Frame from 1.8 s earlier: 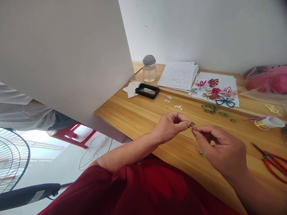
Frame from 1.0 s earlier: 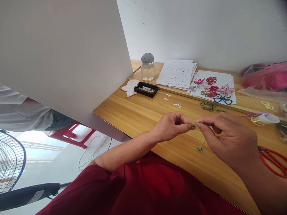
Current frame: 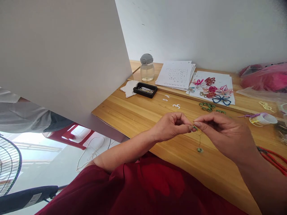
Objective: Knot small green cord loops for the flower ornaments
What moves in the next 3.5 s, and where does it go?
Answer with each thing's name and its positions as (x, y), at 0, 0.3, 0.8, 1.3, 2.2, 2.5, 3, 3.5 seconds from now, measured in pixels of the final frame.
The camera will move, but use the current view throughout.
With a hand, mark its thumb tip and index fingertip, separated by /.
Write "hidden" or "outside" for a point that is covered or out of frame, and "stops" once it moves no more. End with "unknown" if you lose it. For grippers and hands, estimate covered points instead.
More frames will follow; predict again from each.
small green cord loop with gold thread: (194, 128) (195, 128) (191, 122) (189, 123) (191, 124) (189, 121) stops
left hand: (204, 132)/(189, 127) (204, 132)/(189, 128) (198, 123)/(186, 121) (196, 123)/(184, 122) (198, 125)/(187, 124) (192, 119)/(183, 120) (196, 121)/(186, 122) (199, 120)/(188, 122)
right hand: (195, 121)/(194, 122) (195, 121)/(194, 123) (190, 125)/(193, 129) (194, 129)/(192, 129) (192, 123)/(192, 124) (189, 125)/(193, 124) (191, 123)/(191, 124) (192, 123)/(192, 120)

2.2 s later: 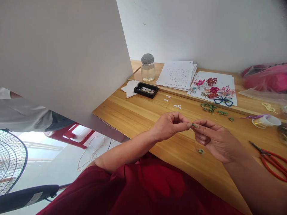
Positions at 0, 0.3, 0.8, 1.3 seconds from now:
left hand: (199, 127)/(188, 125) (193, 121)/(185, 121) (197, 123)/(187, 123) (200, 122)/(189, 124)

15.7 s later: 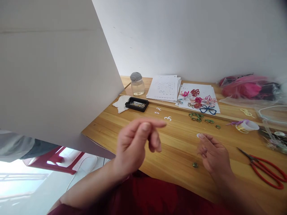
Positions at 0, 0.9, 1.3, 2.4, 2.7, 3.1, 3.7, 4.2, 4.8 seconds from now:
small green cord loop with gold thread: (199, 136) (190, 146) (188, 149) (187, 152) (186, 151) (185, 152) (190, 151) (188, 150) (186, 149)
left hand: (154, 123)/(164, 118) (180, 134)/(185, 141) (166, 125)/(170, 146) (190, 160)/(182, 154) (188, 156)/(183, 153) (188, 155)/(183, 153) (179, 159)/(175, 159) (178, 138)/(180, 136) (171, 133)/(176, 136)
right hand: (198, 134)/(199, 136) (190, 146)/(191, 147) (189, 149)/(190, 149) (188, 151)/(189, 151) (187, 150)/(187, 150) (186, 152)/(187, 153) (190, 150)/(192, 150) (186, 149)/(187, 150) (186, 148)/(185, 150)

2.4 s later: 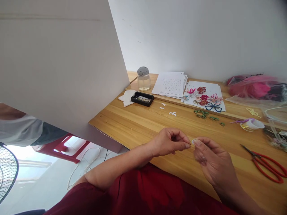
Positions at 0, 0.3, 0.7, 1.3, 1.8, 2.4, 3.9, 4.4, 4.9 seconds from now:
left hand: (197, 148)/(188, 145) (194, 146)/(188, 144) (194, 145)/(188, 144) (185, 149)/(180, 150) (186, 128)/(187, 128) (179, 123)/(182, 128) (200, 141)/(190, 140) (201, 139)/(189, 141) (190, 134)/(191, 135)

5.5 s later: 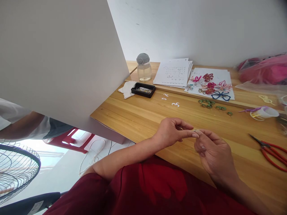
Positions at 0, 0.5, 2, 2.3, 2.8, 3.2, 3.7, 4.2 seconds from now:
small green cord loop with gold thread: (196, 132) (194, 132) (194, 129) (191, 129) (191, 130) (195, 135) (194, 129) (188, 128)
left hand: (204, 135)/(194, 131) (198, 128)/(190, 133) (193, 127)/(189, 129) (191, 126)/(187, 129) (194, 128)/(187, 130) (204, 136)/(191, 135) (197, 127)/(188, 129) (190, 126)/(185, 128)
right hand: (196, 130)/(196, 132) (195, 131)/(196, 134) (194, 131)/(195, 132) (189, 134)/(190, 137) (195, 135)/(192, 134) (199, 128)/(197, 128) (192, 128)/(192, 131) (194, 132)/(192, 132)

